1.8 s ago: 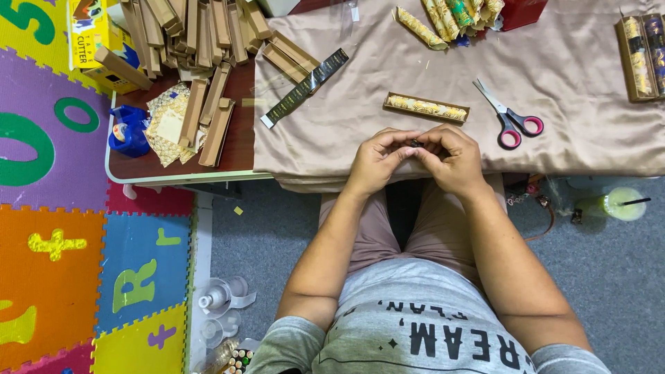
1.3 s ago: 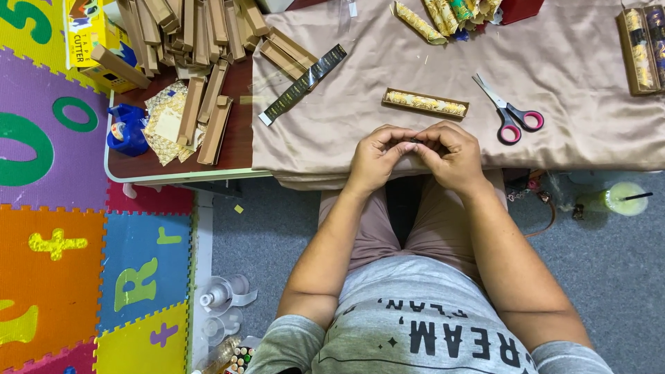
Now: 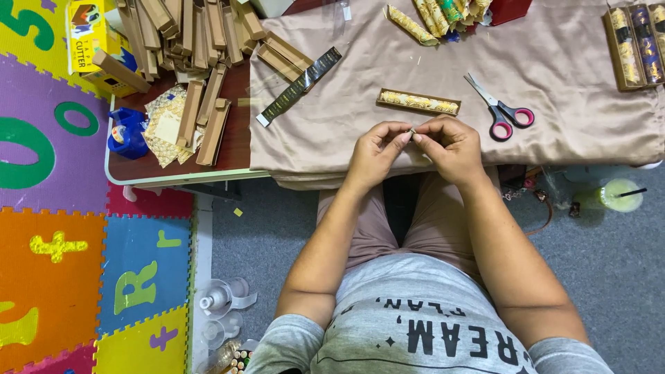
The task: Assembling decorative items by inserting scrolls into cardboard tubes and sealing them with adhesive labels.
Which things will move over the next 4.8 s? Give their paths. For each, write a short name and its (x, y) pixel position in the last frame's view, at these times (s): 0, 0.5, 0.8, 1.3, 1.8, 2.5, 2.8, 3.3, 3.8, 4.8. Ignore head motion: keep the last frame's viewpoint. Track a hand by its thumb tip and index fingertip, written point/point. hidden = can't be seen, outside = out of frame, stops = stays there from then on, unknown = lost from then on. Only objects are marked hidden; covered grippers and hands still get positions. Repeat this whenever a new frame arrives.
small black adhesive label: (412, 133) (412, 118) (403, 93) (406, 95) stops
left hand: (410, 135)/(412, 123) (405, 114)/(407, 109) (396, 90)/(399, 88) (397, 89)/(398, 88) (395, 93)/(397, 89) (400, 92)/(399, 91) (402, 92)/(400, 91) (397, 95)/(402, 91) (410, 99)/(415, 93) (404, 98)/(407, 93)
right hand: (416, 135)/(417, 129) (423, 126)/(425, 117) (422, 127)/(424, 118) (424, 127)/(424, 119) (425, 126)/(425, 119) (425, 126)/(425, 120) (424, 126)/(425, 120) (424, 127)/(425, 122) (426, 129)/(425, 124) (434, 93)/(431, 89)

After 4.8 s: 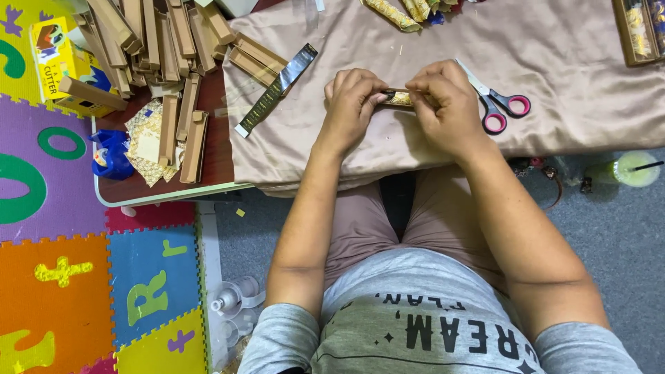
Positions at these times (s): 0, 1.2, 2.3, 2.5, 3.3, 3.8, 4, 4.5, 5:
gold patterned scroll in cardboard tray: (400, 99) (385, 99) (387, 100) (388, 100) (394, 100) stops
left hand: (384, 96)/(387, 89) (386, 110)/(388, 92) (386, 109)/(385, 94) (385, 108)/(386, 96) (386, 108)/(387, 96) (385, 108)/(385, 92) (386, 108)/(387, 95) (384, 108)/(386, 89) (380, 106)/(389, 94)
right hand: (414, 90)/(410, 86) (397, 95)/(397, 93) (398, 100)/(398, 98) (397, 99)/(398, 94) (417, 82)/(416, 83) stops

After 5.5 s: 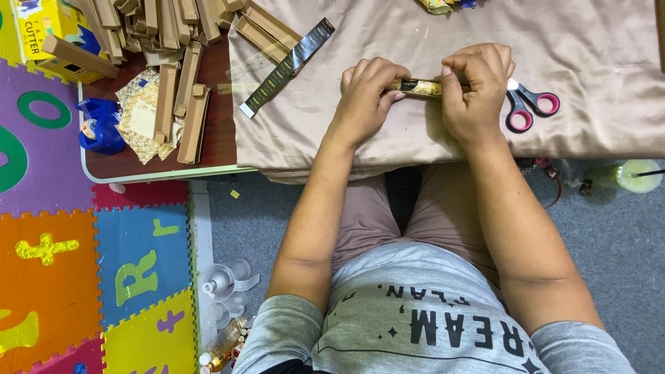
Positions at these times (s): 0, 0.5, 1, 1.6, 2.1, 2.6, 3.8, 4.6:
left hand: (400, 95)/(409, 78) (398, 95)/(404, 72) (397, 95)/(402, 70) (398, 95)/(402, 72) (393, 90)/(392, 65) (394, 88)/(393, 69) (394, 91)/(392, 76) (393, 90)/(395, 76)
right hand: (447, 67)/(445, 69) (466, 72)/(466, 60) (459, 107)/(479, 49) (460, 99)/(470, 61) (467, 95)/(476, 64) (470, 93)/(472, 70) (463, 93)/(454, 92) (461, 92)/(449, 91)

